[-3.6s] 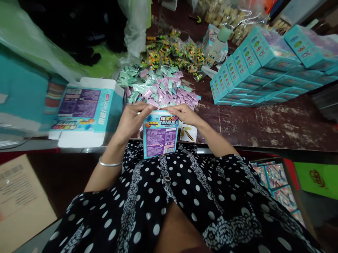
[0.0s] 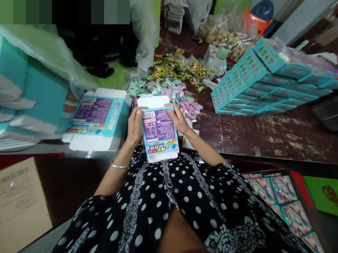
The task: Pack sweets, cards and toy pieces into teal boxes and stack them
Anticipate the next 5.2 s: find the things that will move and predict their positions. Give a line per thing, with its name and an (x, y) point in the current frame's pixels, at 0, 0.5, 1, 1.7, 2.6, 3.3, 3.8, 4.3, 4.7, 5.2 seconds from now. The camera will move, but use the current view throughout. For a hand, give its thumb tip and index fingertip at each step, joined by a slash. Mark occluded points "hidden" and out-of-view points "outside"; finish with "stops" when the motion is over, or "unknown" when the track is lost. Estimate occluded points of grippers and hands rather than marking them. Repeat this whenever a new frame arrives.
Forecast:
teal and purple box: (159, 131) (157, 139) (160, 144) (160, 145) (150, 156) (141, 142) (141, 148) (143, 149) (144, 147) (144, 143)
white pickaxe picture card: (191, 141) (191, 141) (191, 141) hidden hidden (190, 141) (198, 128) hidden hidden hidden
left hand: (140, 108)/(145, 111) (140, 109)/(143, 117) (156, 115)/(155, 117) (148, 120)/(154, 123) (168, 140)/(167, 130) (145, 125)/(138, 128) (147, 132)/(139, 134) (150, 132)/(142, 136) (150, 128)/(142, 131) (145, 124)/(140, 128)
right hand: (166, 109)/(162, 107) (165, 112)/(169, 113) (160, 117)/(157, 119) (165, 120)/(161, 118) (171, 126)/(170, 119) (190, 151)/(187, 141) (201, 130)/(200, 131) (166, 123)/(168, 123) (166, 117)/(171, 117) (187, 87)/(185, 88)

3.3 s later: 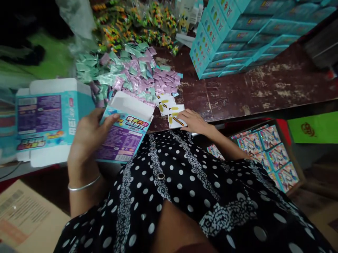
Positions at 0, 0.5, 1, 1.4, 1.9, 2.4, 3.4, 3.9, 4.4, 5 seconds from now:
teal and purple box: (123, 135) (125, 141) (125, 142) (126, 140) (127, 134) (131, 133) (134, 132) stops
white pickaxe picture card: (177, 119) (181, 103) hidden hidden hidden hidden hidden hidden hidden hidden
teal plastic toy piece: hidden hidden hidden hidden hidden hidden (125, 20) (86, 28) (45, 35) (40, 44)
left hand: (116, 115)/(110, 121) (122, 123)/(116, 127) (126, 122)/(120, 128) (124, 117)/(118, 123) (119, 114)/(116, 120) (124, 113)/(124, 117) (126, 112)/(127, 113) stops
right hand: (180, 129)/(175, 120) (186, 104)/(185, 106) (143, 106)/(146, 106) (142, 99)/(149, 98) (159, 51)/(156, 54) (161, 59)/(159, 59) (118, 22)/(126, 34) unknown

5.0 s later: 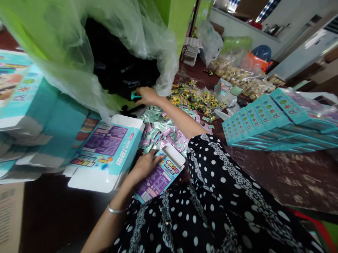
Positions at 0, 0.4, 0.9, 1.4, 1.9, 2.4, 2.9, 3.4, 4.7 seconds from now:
teal and purple box: (158, 176) (158, 171) (166, 171) (166, 167) (165, 167) (169, 163) (174, 168) (175, 170) (180, 185)
teal plastic toy piece: (135, 96) (178, 127) (176, 137) hidden hidden hidden hidden hidden hidden
black studded toy piece: (132, 109) (178, 112) hidden hidden hidden hidden hidden hidden hidden
clear bag of colourful bricks: hidden hidden hidden (179, 104) (177, 100) (182, 115) (177, 141) (184, 146) hidden
left hand: (161, 155)/(159, 153) (161, 150)/(156, 154) (168, 148)/(163, 152) (165, 147)/(161, 151) (164, 147)/(160, 151) (164, 144)/(159, 149) (171, 149)/(165, 149) (170, 151)/(164, 152) (178, 157)/(166, 154)
right hand: (138, 103)/(138, 97) (178, 133)/(175, 127) (181, 141)/(179, 140) (179, 108)/(175, 107) (176, 104)/(177, 101) (187, 113)/(189, 110) (182, 137)/(184, 133) (191, 145)/(192, 142) (185, 160)/(189, 157)

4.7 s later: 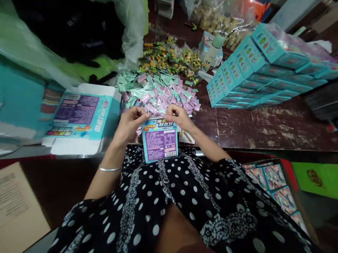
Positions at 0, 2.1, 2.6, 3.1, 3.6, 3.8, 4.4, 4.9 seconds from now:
teal and purple box: (160, 140) hidden (332, 49) stops
teal and purple box: (79, 116) (79, 116) (133, 129) (147, 138) (149, 117) (155, 126) (157, 137) (156, 136)

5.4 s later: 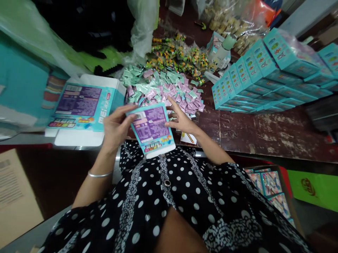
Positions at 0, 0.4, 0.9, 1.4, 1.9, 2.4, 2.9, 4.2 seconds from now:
teal and purple box: (153, 129) (147, 113) (129, 148) (130, 149) (132, 149) (140, 140) (150, 134) (158, 137)
white pickaxe picture card: (189, 138) (189, 138) (189, 136) (192, 135) (206, 98) (200, 95) hidden hidden
left hand: (136, 112)/(135, 105) (148, 122)/(126, 94) (143, 134)/(139, 128) (145, 134)/(140, 128) (145, 133)/(143, 126) (150, 122)/(143, 120) (155, 115)/(150, 118) (154, 114)/(152, 116)
right hand: (163, 125)/(160, 101) (181, 106)/(176, 100) (188, 147)/(189, 134) (199, 133)/(199, 134) (210, 102)/(204, 100) (204, 96)/(201, 98) (172, 97)/(167, 95) (111, 53)/(108, 51)

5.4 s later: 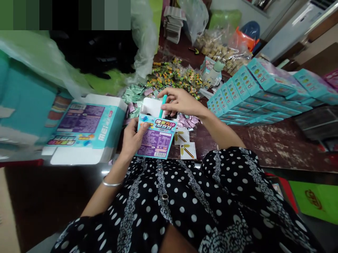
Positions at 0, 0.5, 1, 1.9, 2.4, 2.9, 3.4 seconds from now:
teal and purple box: (156, 137) (155, 131) (151, 136) (158, 135) (158, 139) (161, 143) (158, 148)
clear bag of colourful bricks: hidden hidden hidden (177, 96) (155, 114) (156, 118) hidden
left hand: (148, 122)/(145, 123) (140, 120)/(132, 119) (145, 121)/(142, 125) (151, 122)/(149, 122) (151, 126)/(147, 124) (153, 129)/(150, 126) (148, 134)/(145, 124)

